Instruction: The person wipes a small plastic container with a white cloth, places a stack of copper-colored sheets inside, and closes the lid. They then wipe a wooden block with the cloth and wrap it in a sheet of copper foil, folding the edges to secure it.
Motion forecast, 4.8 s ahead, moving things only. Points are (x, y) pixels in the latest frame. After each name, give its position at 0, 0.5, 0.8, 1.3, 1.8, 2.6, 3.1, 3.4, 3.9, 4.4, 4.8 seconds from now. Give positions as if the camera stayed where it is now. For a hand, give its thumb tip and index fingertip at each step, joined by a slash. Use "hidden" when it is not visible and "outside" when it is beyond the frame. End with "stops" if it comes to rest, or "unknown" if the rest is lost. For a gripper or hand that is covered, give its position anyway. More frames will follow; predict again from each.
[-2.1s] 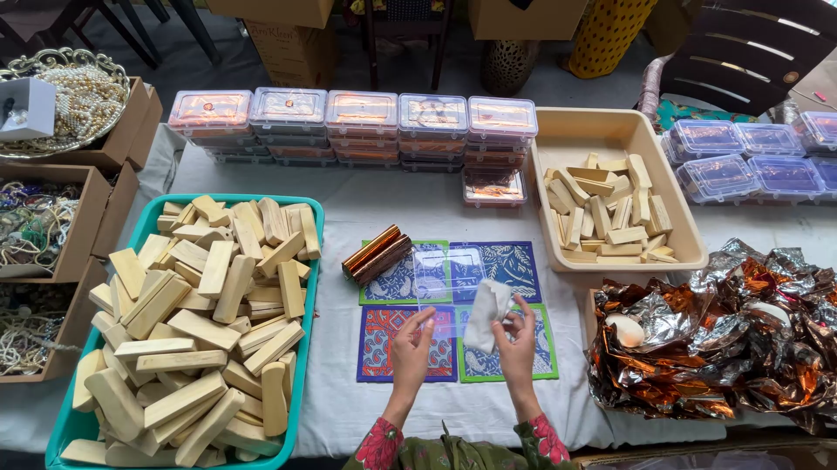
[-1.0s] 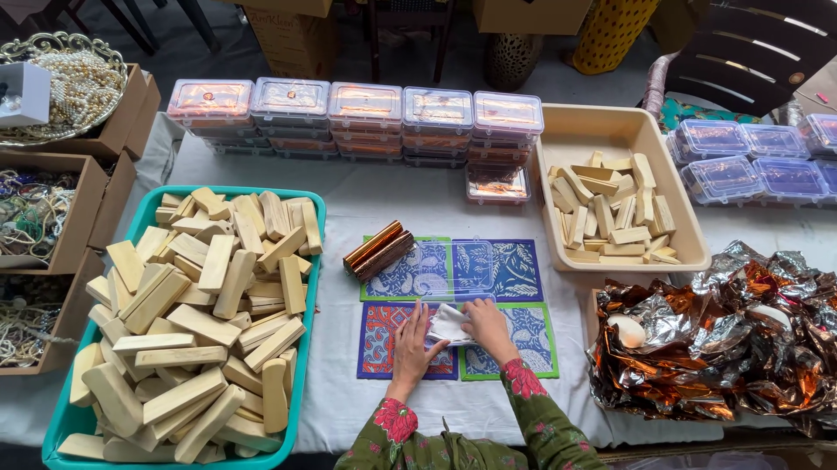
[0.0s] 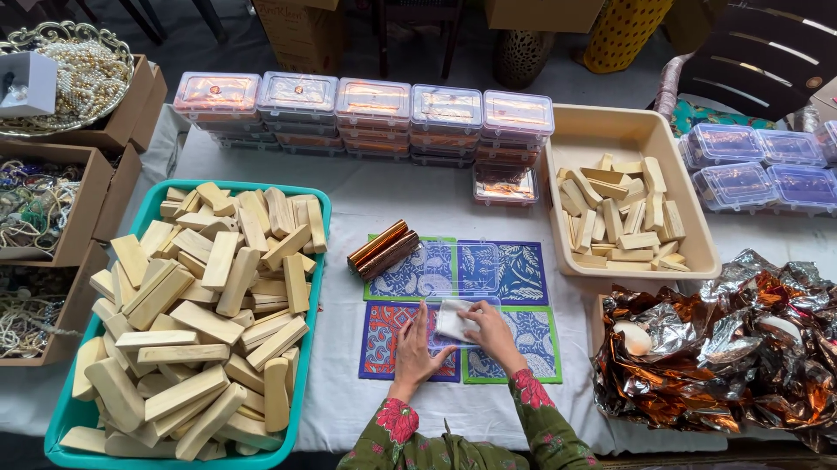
white cloth: (456, 320) (438, 314) (448, 324) (460, 329) (434, 318) (432, 319) (435, 326) stops
right hand: (466, 335)/(458, 312) (435, 328)/(428, 309) (448, 340)/(435, 341) (470, 338)/(461, 340) (437, 321)/(430, 317) (434, 317)/(427, 307) (446, 335)/(435, 339) stops

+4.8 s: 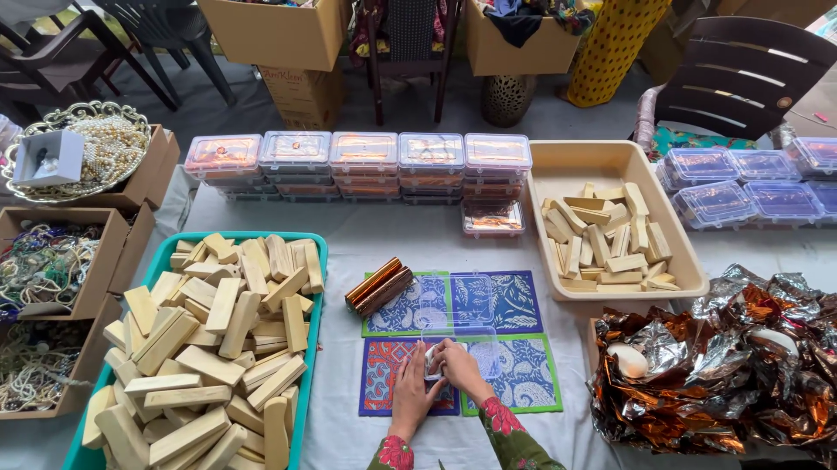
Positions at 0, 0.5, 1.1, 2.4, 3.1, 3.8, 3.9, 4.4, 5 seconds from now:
white cloth: (434, 359) (434, 358) (430, 355) (462, 346) (461, 341) (434, 356) (457, 338) (552, 331) (552, 331)
left hand: (445, 378)/(421, 341) (445, 377)/(422, 340) (443, 377)/(420, 340) (443, 376)/(416, 338) (443, 375)/(418, 337) (439, 376)/(421, 339) (440, 373)/(420, 337) (444, 375)/(420, 337) (393, 295)/(381, 277)
right hand: (444, 367)/(433, 372) (444, 367)/(431, 370) (431, 355)/(423, 352) (465, 362)/(463, 365) (474, 345)/(461, 331) (449, 367)/(441, 362) (468, 353)/(462, 342) (488, 341)/(501, 322) (478, 343)/(493, 321)

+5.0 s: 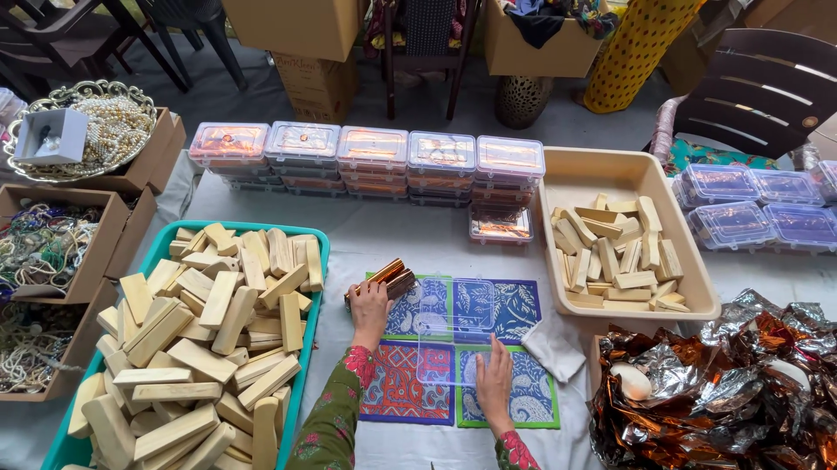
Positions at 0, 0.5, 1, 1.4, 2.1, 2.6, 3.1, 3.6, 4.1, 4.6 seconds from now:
dark copper-brown stack of foil sheets: (390, 289) (396, 288) (411, 285) (449, 338) (447, 338) (447, 343) (453, 362) (453, 373) stops
left hand: (393, 300)/(382, 280) (385, 301)/(387, 287) (412, 298)/(383, 281) (448, 345)/(423, 319) (454, 346)/(424, 331) (445, 345)/(417, 328) (439, 373)/(438, 345) (439, 376)/(433, 357) (441, 373)/(438, 354) (452, 395)/(450, 364)
right hand: (478, 355)/(495, 333) (474, 357)/(491, 333) (448, 364)/(449, 333) (460, 340)/(453, 337) (441, 364)/(461, 335) (449, 366)/(461, 339) (466, 368)/(464, 350) (466, 372)/(463, 366) (466, 366)/(465, 365) (466, 365)/(467, 364)

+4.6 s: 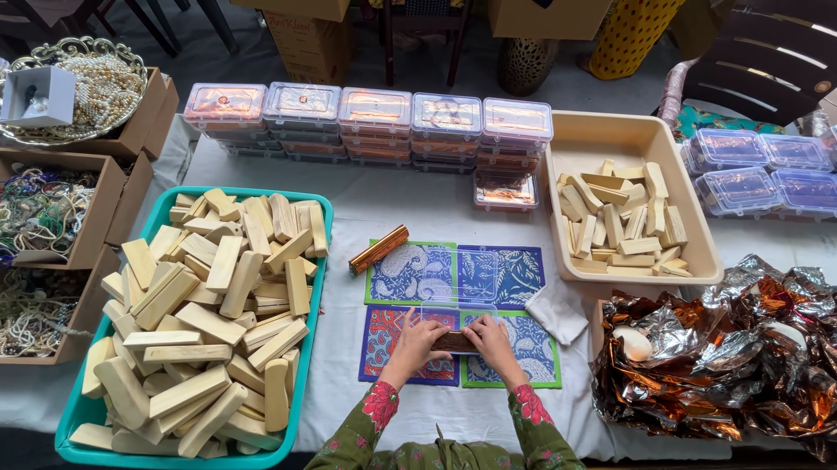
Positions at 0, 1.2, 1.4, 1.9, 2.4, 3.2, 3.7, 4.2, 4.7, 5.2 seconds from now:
bright copper-orange stack of foil sheets: (379, 248) (379, 248) (379, 248) (379, 248) (381, 245) (432, 257) (453, 301) (450, 302) (458, 308) (457, 323)
left hand: (452, 359)/(450, 330) (436, 333)/(437, 313) (428, 332)/(413, 301) (420, 295)/(402, 280) (380, 263)/(367, 248) (436, 277)/(424, 267) (454, 320)/(448, 307) (453, 324)/(441, 311) (460, 337)/(447, 309) (431, 308)/(439, 298)
right hand: (465, 330)/(466, 329) (458, 353)/(454, 326) (458, 354)/(453, 326) (457, 351)/(454, 325) (457, 351)/(453, 325) (447, 349)/(455, 315) (472, 312)/(466, 305) (461, 315)/(460, 305) (454, 321)/(471, 300) (455, 340)/(461, 309)

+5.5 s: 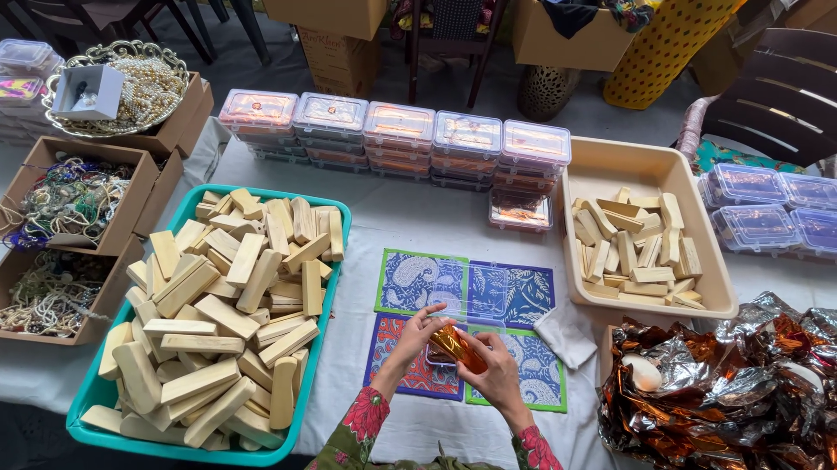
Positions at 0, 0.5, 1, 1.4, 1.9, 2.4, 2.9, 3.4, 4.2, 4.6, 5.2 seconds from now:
bright copper-orange stack of foil sheets: (460, 350) (455, 353) (461, 356) (462, 351) (464, 330) (463, 328) (463, 325) (465, 325) (471, 320) stops
left hand: (443, 319)/(445, 305) (450, 324)/(445, 306) (449, 369)/(459, 342) (452, 364)/(454, 337) (456, 336)/(453, 316) (449, 324)/(446, 318) (446, 320)/(443, 314) (441, 321)/(436, 312) (428, 324)/(426, 314) (427, 324)/(427, 314) (433, 321)/(430, 317)
right hand: (459, 365)/(460, 330) (458, 368)/(461, 341) (466, 372)/(465, 348) (473, 366)/(468, 341) (473, 342)/(470, 322) (480, 327)/(475, 321) (481, 325)/(484, 319) (488, 322)/(498, 308) (502, 319)/(505, 299) (506, 321)/(506, 310) (507, 324)/(507, 312)

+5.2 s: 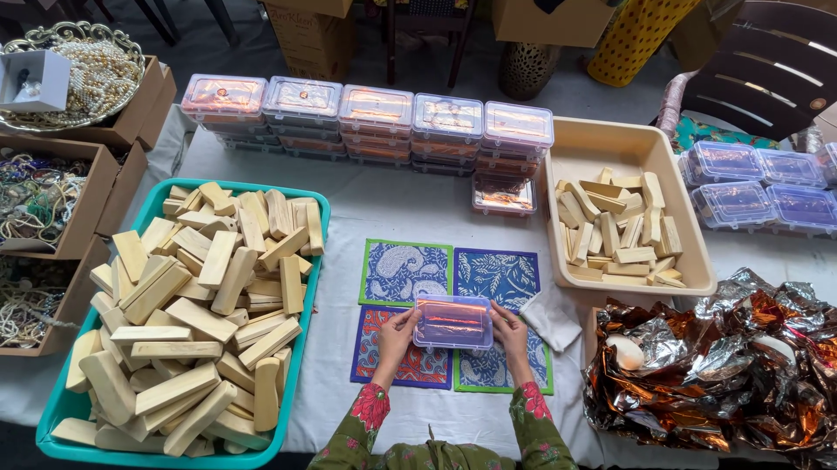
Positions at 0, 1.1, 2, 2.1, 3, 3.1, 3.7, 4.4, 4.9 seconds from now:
white cloth: (551, 320) (552, 315) (441, 324) (440, 324) (435, 319) (437, 330) (440, 312) (471, 314) (436, 334)
left hand: (418, 313)/(414, 309) (387, 329)/(397, 331) (412, 329)/(409, 311) (415, 331)/(411, 312) (416, 333)/(413, 318) stops
right hand: (492, 313)/(491, 301) (537, 329)/(548, 317) (423, 342)/(429, 313) (421, 343)/(428, 312) (421, 334)/(423, 306) (429, 345)/(425, 319) (437, 329)/(429, 301) (467, 324)/(461, 301) (436, 351)/(422, 329)

